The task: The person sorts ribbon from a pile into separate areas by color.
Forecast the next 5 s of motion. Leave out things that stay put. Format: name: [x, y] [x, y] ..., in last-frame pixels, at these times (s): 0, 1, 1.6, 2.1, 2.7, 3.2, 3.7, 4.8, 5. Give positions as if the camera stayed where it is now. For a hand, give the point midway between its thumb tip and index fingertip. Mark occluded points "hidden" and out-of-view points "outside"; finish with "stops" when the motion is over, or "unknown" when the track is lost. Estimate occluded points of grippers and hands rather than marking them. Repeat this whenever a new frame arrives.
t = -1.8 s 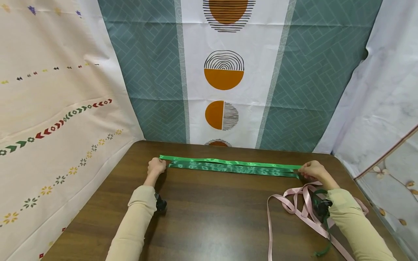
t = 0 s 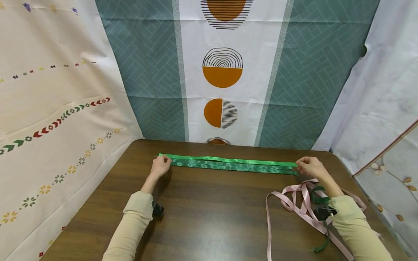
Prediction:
dark green satin ribbon: [321, 202] [321, 202] [321, 202] [321, 202] [321, 202] [321, 202] [321, 202] [327, 210] [326, 209]
left hand: [168, 162] [173, 162] [173, 163] [176, 164] [184, 164] [194, 171] [207, 173] [238, 187] [244, 190]
right hand: [296, 164] [294, 166] [292, 168] [298, 170] [302, 175] [312, 177] [314, 189] [315, 198] [311, 193]

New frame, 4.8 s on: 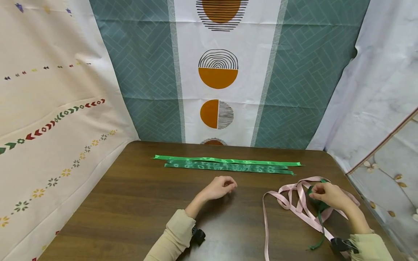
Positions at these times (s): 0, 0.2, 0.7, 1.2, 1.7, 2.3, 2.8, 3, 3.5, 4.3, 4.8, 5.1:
dark green satin ribbon: [321, 205] [319, 203] [309, 201] [289, 203] [278, 198] [275, 188] [269, 183] [266, 181] [260, 179] [253, 177] [249, 178] [245, 178]
left hand: [235, 187] [240, 189] [266, 194] [279, 197] [269, 200] [252, 191] [239, 186] [232, 183] [217, 176] [196, 173] [186, 173] [179, 173]
right hand: [310, 196] [306, 191] [297, 189] [284, 197] [282, 199] [290, 191] [295, 187] [298, 186] [301, 186] [304, 184] stops

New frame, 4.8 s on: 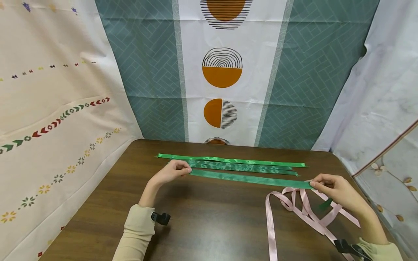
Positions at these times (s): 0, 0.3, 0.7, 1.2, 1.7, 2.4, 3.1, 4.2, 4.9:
dark green satin ribbon: [251, 179] [248, 179] [237, 177] [228, 175] stops
left hand: [188, 173] [182, 172] [169, 171] [161, 171] [164, 168] [160, 166] [175, 167] [187, 171] [204, 182]
right hand: [310, 187] [310, 187] [303, 181] [290, 177] [295, 180] [305, 171] [305, 166] [304, 167] [299, 174]

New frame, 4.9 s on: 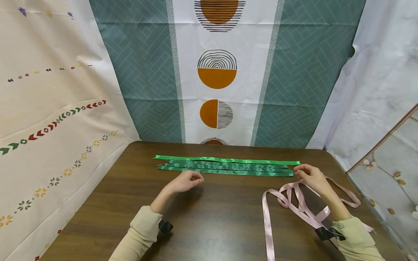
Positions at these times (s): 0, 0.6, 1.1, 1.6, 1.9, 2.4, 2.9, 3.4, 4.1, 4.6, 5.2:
pink satin ribbon: [267, 222] [267, 222] [268, 222] [267, 220] [267, 214] [247, 182] [230, 178] [222, 178] [221, 185] stops
left hand: [201, 182] [222, 188] [244, 196] [261, 192] [267, 190] [251, 184] [220, 181] [186, 178] [173, 183] [169, 186] [162, 184]
right hand: [294, 172] [282, 182] [271, 192] [271, 188] [272, 182] [269, 175] [269, 183] [264, 185] [266, 190] [269, 191] [274, 190]

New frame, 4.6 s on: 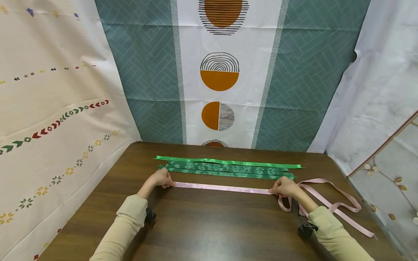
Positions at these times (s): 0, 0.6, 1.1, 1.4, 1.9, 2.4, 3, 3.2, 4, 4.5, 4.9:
left hand: [170, 187] [163, 185] [164, 178] [167, 178] [172, 175] [180, 173] [194, 175] [201, 175] [222, 174] [237, 175] [250, 179]
right hand: [270, 194] [274, 193] [272, 180] [273, 177] [277, 173] [283, 172] [290, 172] [291, 172] [297, 177] [303, 177] [307, 177]

